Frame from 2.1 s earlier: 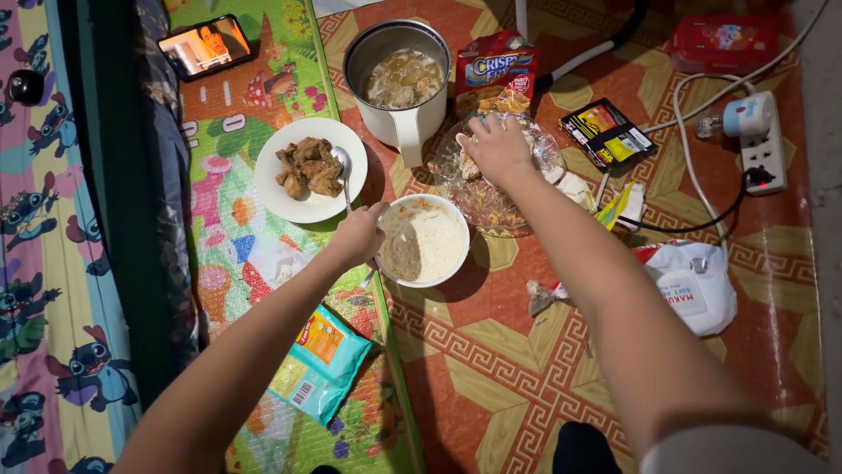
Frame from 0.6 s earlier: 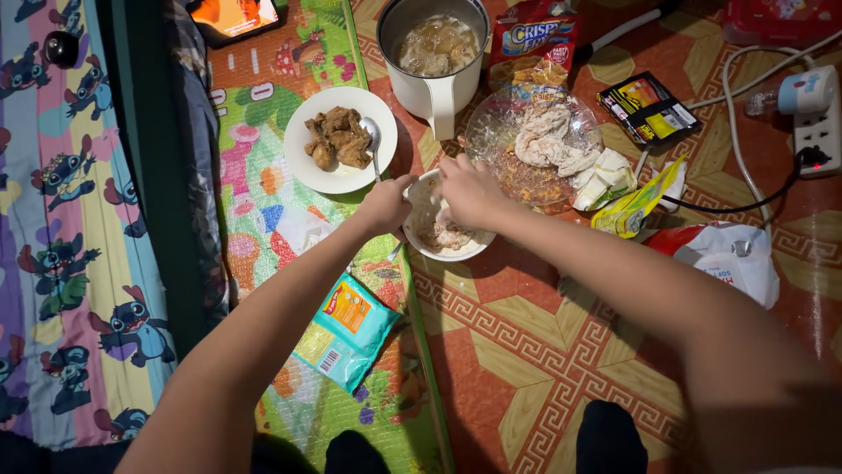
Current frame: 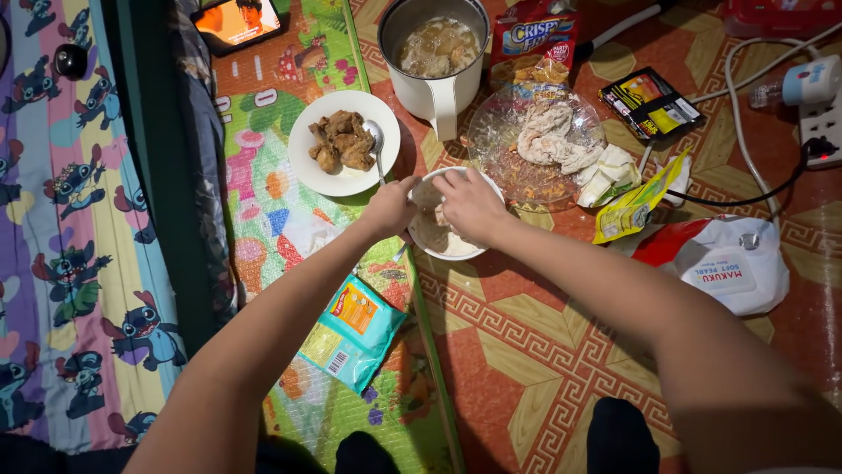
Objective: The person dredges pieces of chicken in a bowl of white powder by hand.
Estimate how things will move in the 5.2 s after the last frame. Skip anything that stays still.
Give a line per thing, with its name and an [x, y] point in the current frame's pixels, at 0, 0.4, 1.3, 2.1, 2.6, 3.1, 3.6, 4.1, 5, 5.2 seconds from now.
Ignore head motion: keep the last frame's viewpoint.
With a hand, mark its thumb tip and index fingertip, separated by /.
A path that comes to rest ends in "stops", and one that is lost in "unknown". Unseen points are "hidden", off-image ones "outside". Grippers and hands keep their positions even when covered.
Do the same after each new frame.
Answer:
right hand: [458, 222]/[458, 210] [457, 218]/[455, 198] [460, 247]/[464, 225] [453, 243]/[459, 224] [478, 246]/[481, 232] [452, 248]/[460, 217] [446, 235]/[463, 211] [460, 239]/[463, 220] [464, 241]/[468, 220] [455, 238]/[459, 210]

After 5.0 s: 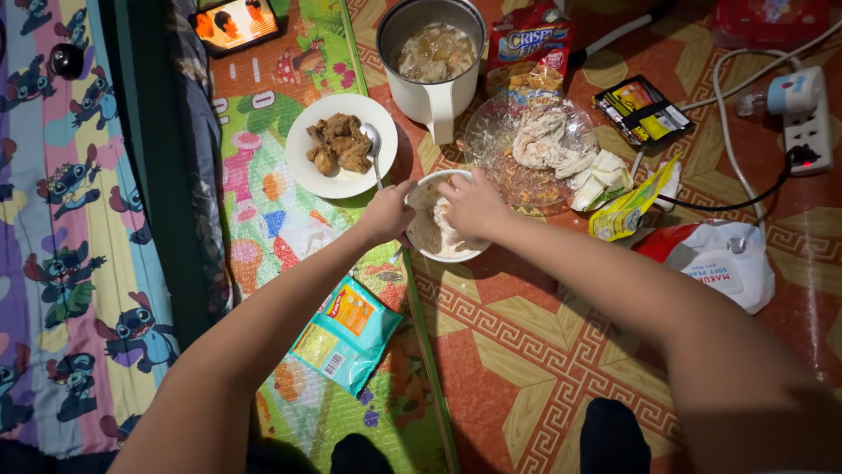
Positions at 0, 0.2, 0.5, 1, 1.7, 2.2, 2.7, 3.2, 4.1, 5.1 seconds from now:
right hand: [462, 241]/[466, 221] [453, 238]/[457, 211] [457, 216]/[455, 200] [454, 243]/[448, 225] [476, 230]/[471, 220] [472, 234]/[476, 223] [462, 229]/[476, 212] [467, 242]/[464, 213] [446, 237]/[453, 221] [461, 228]/[468, 209]

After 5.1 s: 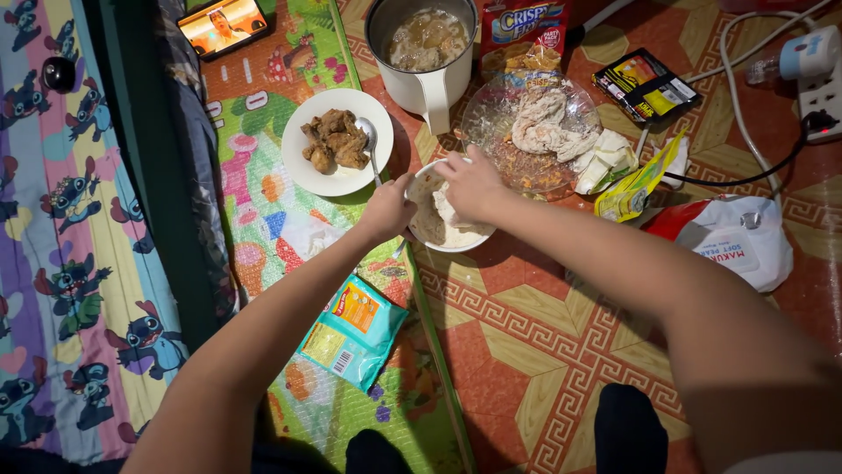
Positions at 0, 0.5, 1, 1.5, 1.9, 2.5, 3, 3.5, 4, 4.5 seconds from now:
right hand: [461, 223]/[468, 204] [452, 234]/[462, 209] [461, 231]/[465, 196] [453, 230]/[461, 210] [457, 229]/[459, 205] [472, 233]/[485, 205] [487, 225]/[486, 206] [461, 236]/[478, 209] [446, 225]/[462, 204] [464, 223]/[466, 216]

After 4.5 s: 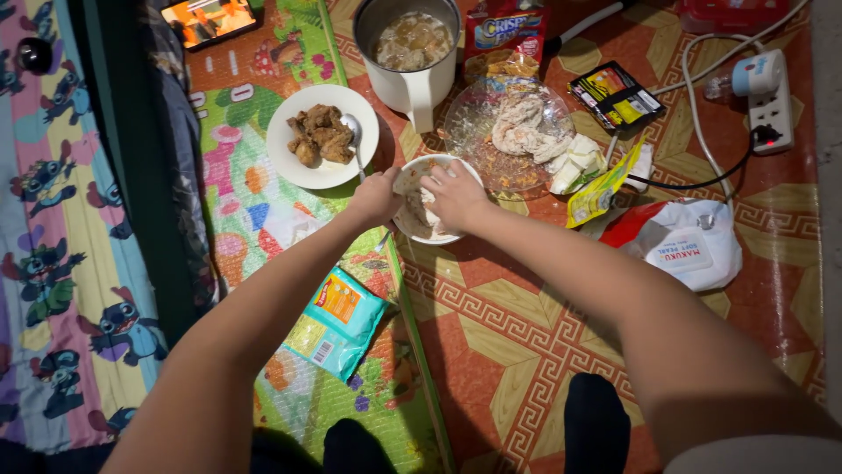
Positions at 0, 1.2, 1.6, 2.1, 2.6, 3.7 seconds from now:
right hand: [443, 216]/[445, 210] [429, 227]/[443, 206] [429, 226]/[444, 204] [435, 199]/[436, 194] [440, 217]/[447, 202] [456, 226]/[466, 204]

